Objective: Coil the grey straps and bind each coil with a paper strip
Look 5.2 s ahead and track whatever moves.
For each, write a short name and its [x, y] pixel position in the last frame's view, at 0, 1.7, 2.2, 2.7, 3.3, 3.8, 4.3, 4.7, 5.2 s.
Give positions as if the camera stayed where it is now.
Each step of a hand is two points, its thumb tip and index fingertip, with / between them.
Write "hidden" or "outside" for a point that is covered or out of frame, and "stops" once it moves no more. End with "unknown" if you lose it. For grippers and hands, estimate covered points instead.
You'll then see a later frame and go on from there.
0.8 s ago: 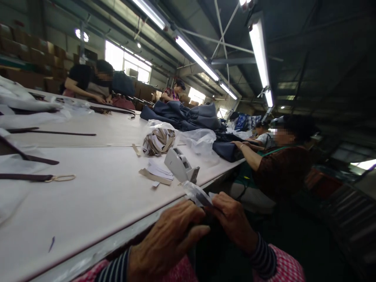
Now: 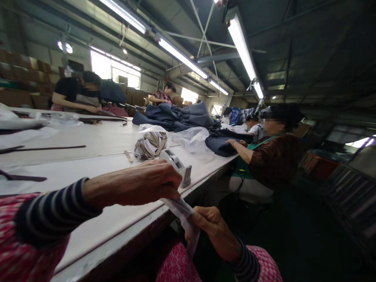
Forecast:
grey strap in clear sleeve: [183, 213] [165, 181] [170, 184] [147, 189] [153, 215] [152, 197] [148, 194] [163, 201] [155, 175]
right hand: [193, 211]/[188, 232] [176, 173]/[176, 169] [178, 202]/[178, 180] [164, 169]/[163, 174] [153, 214]/[157, 228] [161, 185]/[156, 181] [151, 227]/[149, 224] [163, 187]/[164, 183] [159, 211]/[155, 203]

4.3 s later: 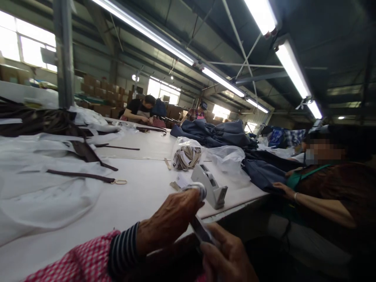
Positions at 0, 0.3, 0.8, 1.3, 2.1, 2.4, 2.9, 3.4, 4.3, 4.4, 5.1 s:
grey strap in clear sleeve: [197, 205] [212, 216] [205, 189] [192, 203] [185, 189] [179, 166] [178, 175] [163, 211] [149, 219] [149, 220] [146, 211]
left hand: [205, 206]/[200, 210] [210, 209]/[207, 238] [209, 170]/[218, 180] [199, 220]/[190, 218] [190, 173]/[196, 193] [181, 151]/[191, 162] [183, 184]/[180, 188] [167, 221]/[151, 220] [148, 235]/[152, 223] [146, 234]/[151, 223] [140, 223]/[154, 210]
right hand: [203, 240]/[193, 236] [211, 203]/[208, 198] [204, 226]/[195, 215] [219, 223]/[222, 240] [187, 198]/[188, 190] [182, 188]/[177, 197] [173, 214]/[172, 211] [169, 212]/[169, 210] [146, 233]/[152, 223] [151, 233]/[151, 221] [148, 223]/[146, 212]

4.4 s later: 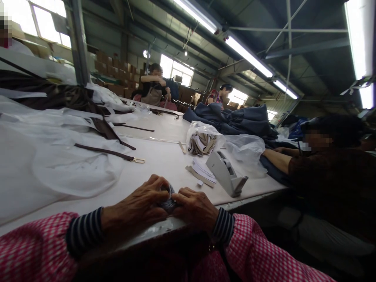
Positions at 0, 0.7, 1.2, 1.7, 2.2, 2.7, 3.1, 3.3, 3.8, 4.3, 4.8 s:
grey strap in clear sleeve: [169, 201] [165, 191] [168, 180] [167, 182] [162, 173] [161, 166] [162, 166] [162, 168] [166, 174] [164, 177] [170, 180]
paper strip: hidden hidden hidden hidden hidden hidden hidden [179, 175] [176, 171] [171, 170] [172, 178]
left hand: [167, 214]/[172, 204] [161, 202]/[174, 192] [159, 191]/[169, 185] [165, 190]/[164, 190] [167, 161]/[164, 171] [163, 156]/[162, 165] [165, 159]/[162, 166] [167, 161]/[166, 167] [170, 161]/[170, 170] [172, 163]/[164, 172] [167, 189]/[171, 189]
right hand: [171, 212]/[171, 201] [167, 202]/[165, 192] [166, 191]/[168, 189] [201, 176]/[201, 176] [202, 174]/[203, 178] [204, 175]/[202, 178] [202, 172]/[202, 177] [189, 178]/[186, 181] [181, 175]/[179, 178] [175, 174]/[172, 178] [171, 189]/[168, 192]

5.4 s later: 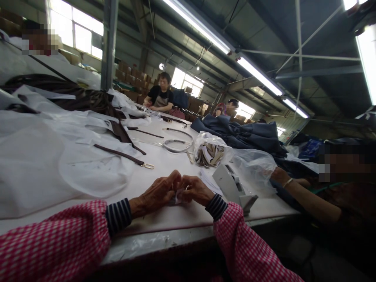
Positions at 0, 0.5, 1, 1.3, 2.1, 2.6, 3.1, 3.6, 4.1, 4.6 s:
grey strap in clear sleeve: [177, 196] [178, 195] [175, 191] [179, 190] [180, 192] [181, 191] [180, 191] [185, 181] [188, 173] [182, 174]
paper strip: [178, 198] [179, 198] [178, 196] [177, 195] [179, 200] [179, 200] [179, 197] [187, 178] [189, 172] [186, 173]
left hand: [175, 193]/[179, 184] [181, 201]/[183, 200] [180, 198]/[176, 199] [180, 199]/[177, 198] [177, 198]/[174, 199] [176, 199]/[174, 197] [177, 200]/[174, 198] [188, 177]/[179, 186] [190, 173]/[181, 179] [187, 176]/[180, 177]
right hand: [180, 196]/[179, 191] [179, 194]/[176, 195] [178, 193]/[175, 196] [181, 201]/[180, 204] [206, 204]/[202, 190] [251, 190]/[254, 194] [254, 188]/[257, 193] [256, 202]/[260, 207] [215, 188]/[217, 196] [191, 173]/[194, 181]

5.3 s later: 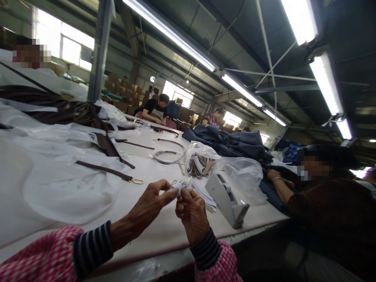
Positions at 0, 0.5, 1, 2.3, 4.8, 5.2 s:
grey strap in clear sleeve: [178, 189] [173, 197] [170, 203] hidden hidden hidden
grey strap in clear sleeve: [169, 154] [169, 154] [169, 154] [169, 154] [258, 244] [251, 272]
right hand: [183, 187]/[183, 195] [183, 188]/[183, 195] [182, 197]/[180, 191] [133, 159]/[142, 147] outside outside

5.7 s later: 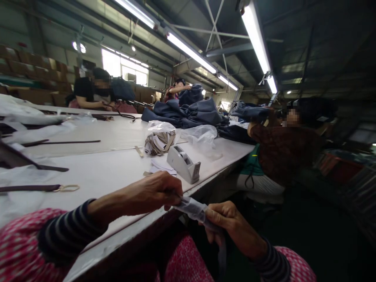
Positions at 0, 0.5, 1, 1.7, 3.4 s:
grey strap in clear sleeve: [194, 209] [193, 209] [189, 202] [187, 209] hidden
left hand: [179, 202]/[177, 207] [181, 199]/[176, 206] [177, 208]/[173, 211] [180, 213]/[169, 229] [155, 236]/[155, 223]
right hand: [205, 208]/[203, 228] [198, 203]/[202, 223] [201, 198]/[214, 213] [194, 208]/[204, 218] unknown

